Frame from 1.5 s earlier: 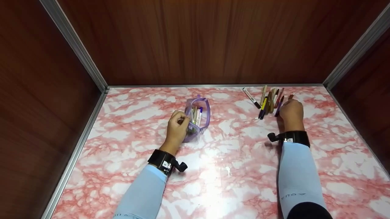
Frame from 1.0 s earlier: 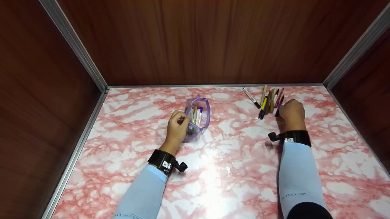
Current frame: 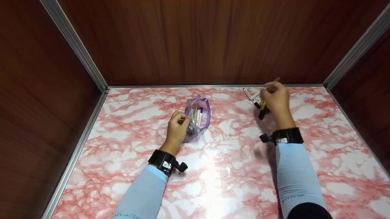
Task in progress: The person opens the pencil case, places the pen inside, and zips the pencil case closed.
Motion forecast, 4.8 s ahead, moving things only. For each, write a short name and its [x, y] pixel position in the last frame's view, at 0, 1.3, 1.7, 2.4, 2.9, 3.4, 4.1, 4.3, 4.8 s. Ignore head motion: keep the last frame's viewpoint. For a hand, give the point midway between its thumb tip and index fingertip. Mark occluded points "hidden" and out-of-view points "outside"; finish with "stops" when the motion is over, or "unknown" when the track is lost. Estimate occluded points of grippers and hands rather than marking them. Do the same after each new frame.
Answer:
brown pen: [270, 86] [197, 114] [197, 115] hidden hidden hidden hidden hidden hidden
right hand: [266, 87] [203, 116] [220, 107] [271, 94] [286, 99] [283, 102] [285, 103] [286, 103] [287, 93]

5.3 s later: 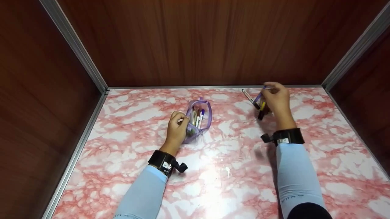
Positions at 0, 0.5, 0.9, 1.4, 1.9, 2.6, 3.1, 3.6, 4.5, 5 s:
purple pen with dark tip: [260, 96] [222, 103] [208, 113] [196, 119] stops
right hand: [266, 86] [225, 99] [210, 113] [201, 122] [226, 104] [272, 95] [275, 99] [274, 103] [276, 108] [276, 103]

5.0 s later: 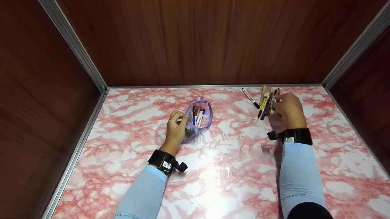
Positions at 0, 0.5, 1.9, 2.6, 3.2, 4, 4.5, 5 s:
golden brown pen: [272, 102] [259, 94] [202, 119] [197, 117] stops
right hand: [276, 102] [261, 88] [205, 115] [227, 103] [268, 94] [275, 100] [271, 101] [269, 103]

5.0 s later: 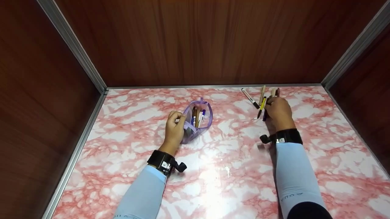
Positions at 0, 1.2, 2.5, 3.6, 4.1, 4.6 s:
golden brown pen: [269, 100] [264, 100] [219, 104] [193, 115] stops
right hand: [269, 103] [265, 101] [221, 103] [215, 111] [252, 97] [272, 100]

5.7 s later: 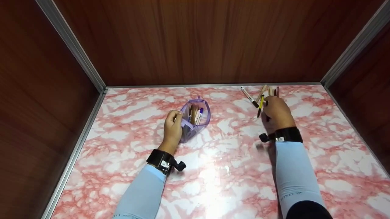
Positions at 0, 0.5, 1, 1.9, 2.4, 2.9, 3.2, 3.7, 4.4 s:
dark purple pen: [266, 107] [259, 98] [232, 99] [202, 116] [196, 116] hidden hidden hidden hidden
right hand: [267, 102] [260, 92] [237, 92] [205, 115] [217, 106] [257, 93] [277, 94] [277, 97] [277, 104]

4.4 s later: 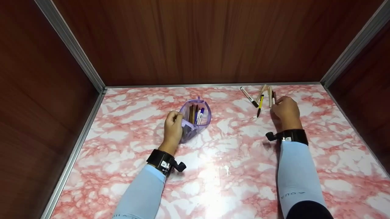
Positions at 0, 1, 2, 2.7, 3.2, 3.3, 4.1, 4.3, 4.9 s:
red pen: [275, 97] [275, 101] [252, 88] [211, 107] [198, 114] stops
right hand: [277, 104] [279, 109] [260, 78] [221, 96] [204, 110] [204, 112] [244, 93] [254, 90] [278, 97]

